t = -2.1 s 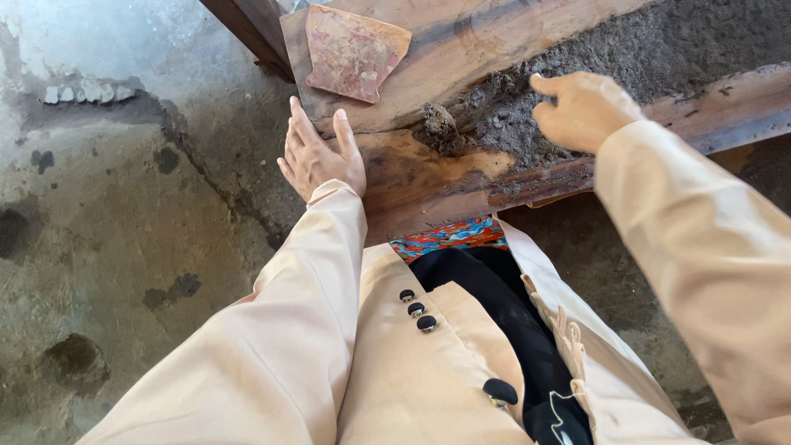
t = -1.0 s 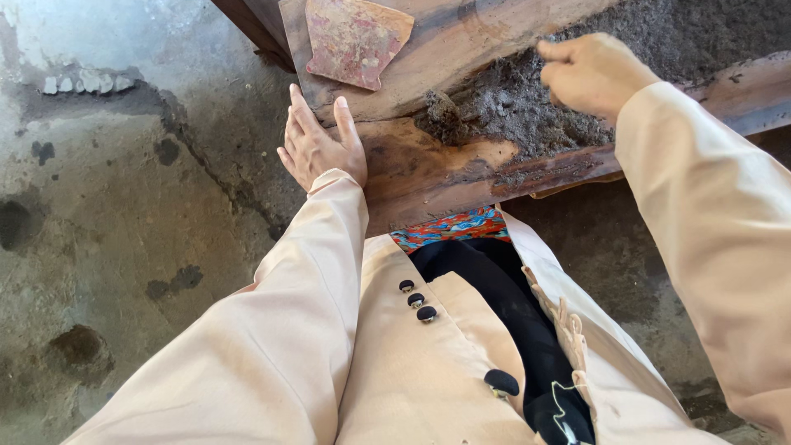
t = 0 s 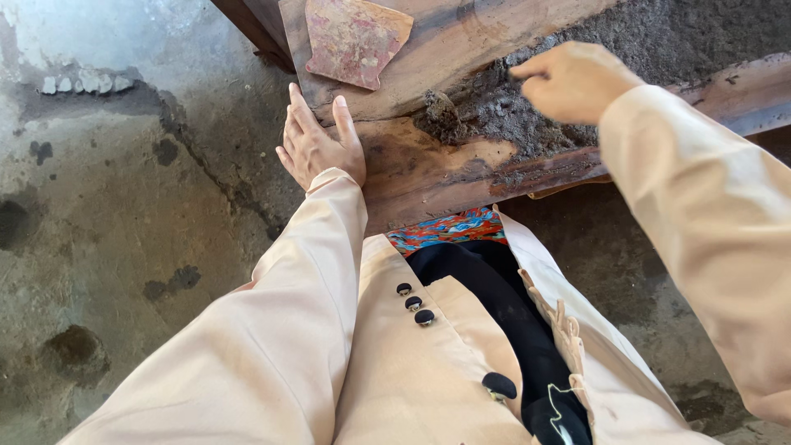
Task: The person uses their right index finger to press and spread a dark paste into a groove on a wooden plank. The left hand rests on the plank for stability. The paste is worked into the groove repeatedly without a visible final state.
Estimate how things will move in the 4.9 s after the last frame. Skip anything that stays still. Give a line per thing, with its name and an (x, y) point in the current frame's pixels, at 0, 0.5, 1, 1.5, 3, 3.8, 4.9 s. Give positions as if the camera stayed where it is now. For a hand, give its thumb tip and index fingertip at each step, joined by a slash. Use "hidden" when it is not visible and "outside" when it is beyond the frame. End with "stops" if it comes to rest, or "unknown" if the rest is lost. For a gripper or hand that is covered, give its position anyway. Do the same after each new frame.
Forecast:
right hand: (533, 83)/(519, 61) (553, 94)/(540, 62) (513, 105)/(514, 56) (522, 124)/(520, 62) (541, 115)/(512, 83) (520, 89)/(500, 47) (508, 89)/(497, 53)

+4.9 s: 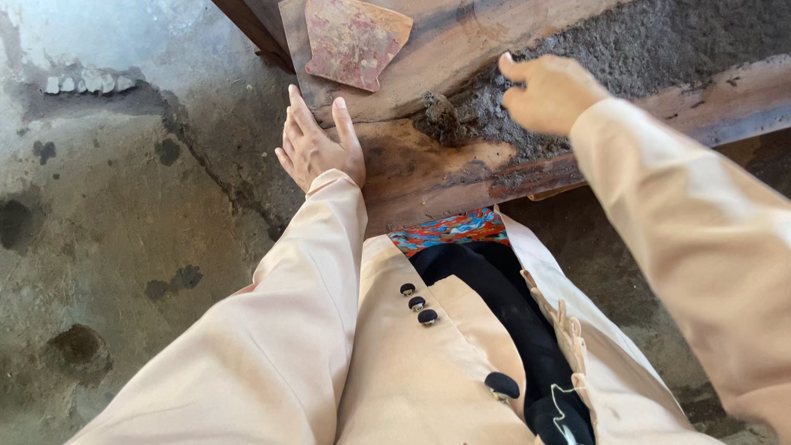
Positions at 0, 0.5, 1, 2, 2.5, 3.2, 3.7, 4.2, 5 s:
dark gray paste: (502, 110) (503, 112) (508, 107) (508, 107) (510, 110) (520, 112) (511, 105) (511, 97) (515, 95)
left hand: (339, 101)/(287, 87) (339, 103)/(286, 87) (340, 103)/(287, 87) (342, 100)/(290, 85) (344, 102)/(293, 86) (344, 99)/(292, 84) (342, 96)/(288, 82) (341, 114)/(287, 102) (332, 147)/(281, 150)
right hand: (509, 91)/(497, 54) (512, 87)/(509, 43) (526, 85)/(523, 42) (527, 111)/(510, 67) (535, 123)/(511, 80) (542, 108)/(517, 80) (534, 118)/(518, 73) (536, 92)/(528, 55) (537, 71)/(506, 49)

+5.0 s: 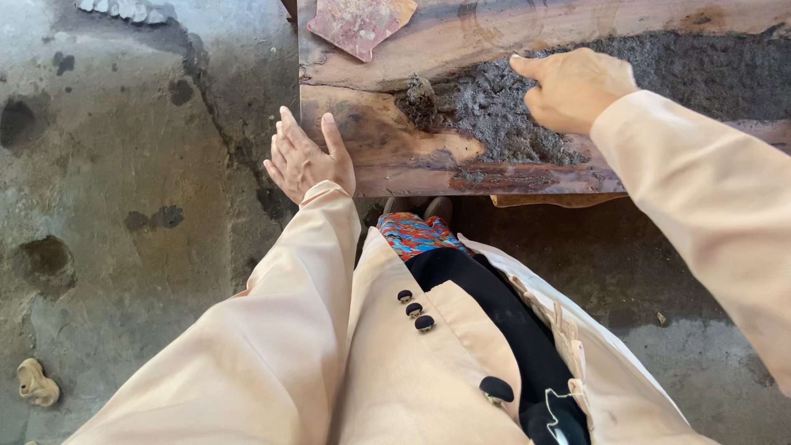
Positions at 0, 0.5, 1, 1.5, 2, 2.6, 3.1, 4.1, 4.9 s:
dark gray paste: (512, 109) (494, 114) (503, 115) (506, 118) (510, 117) (508, 110) (508, 113) stops
left hand: (328, 116)/(280, 107) (316, 116)/(271, 111) (313, 118)/(272, 111) (311, 118)/(270, 112) (308, 116)/(269, 110) (313, 114)/(271, 107) stops
right hand: (536, 89)/(513, 62) (511, 112)/(489, 76) (527, 108)/(524, 69) (536, 107)/(535, 74) (545, 96)/(526, 67) (538, 105)/(523, 68) (538, 98)/(526, 61) (543, 101)/(535, 57) (539, 107)/(540, 61)

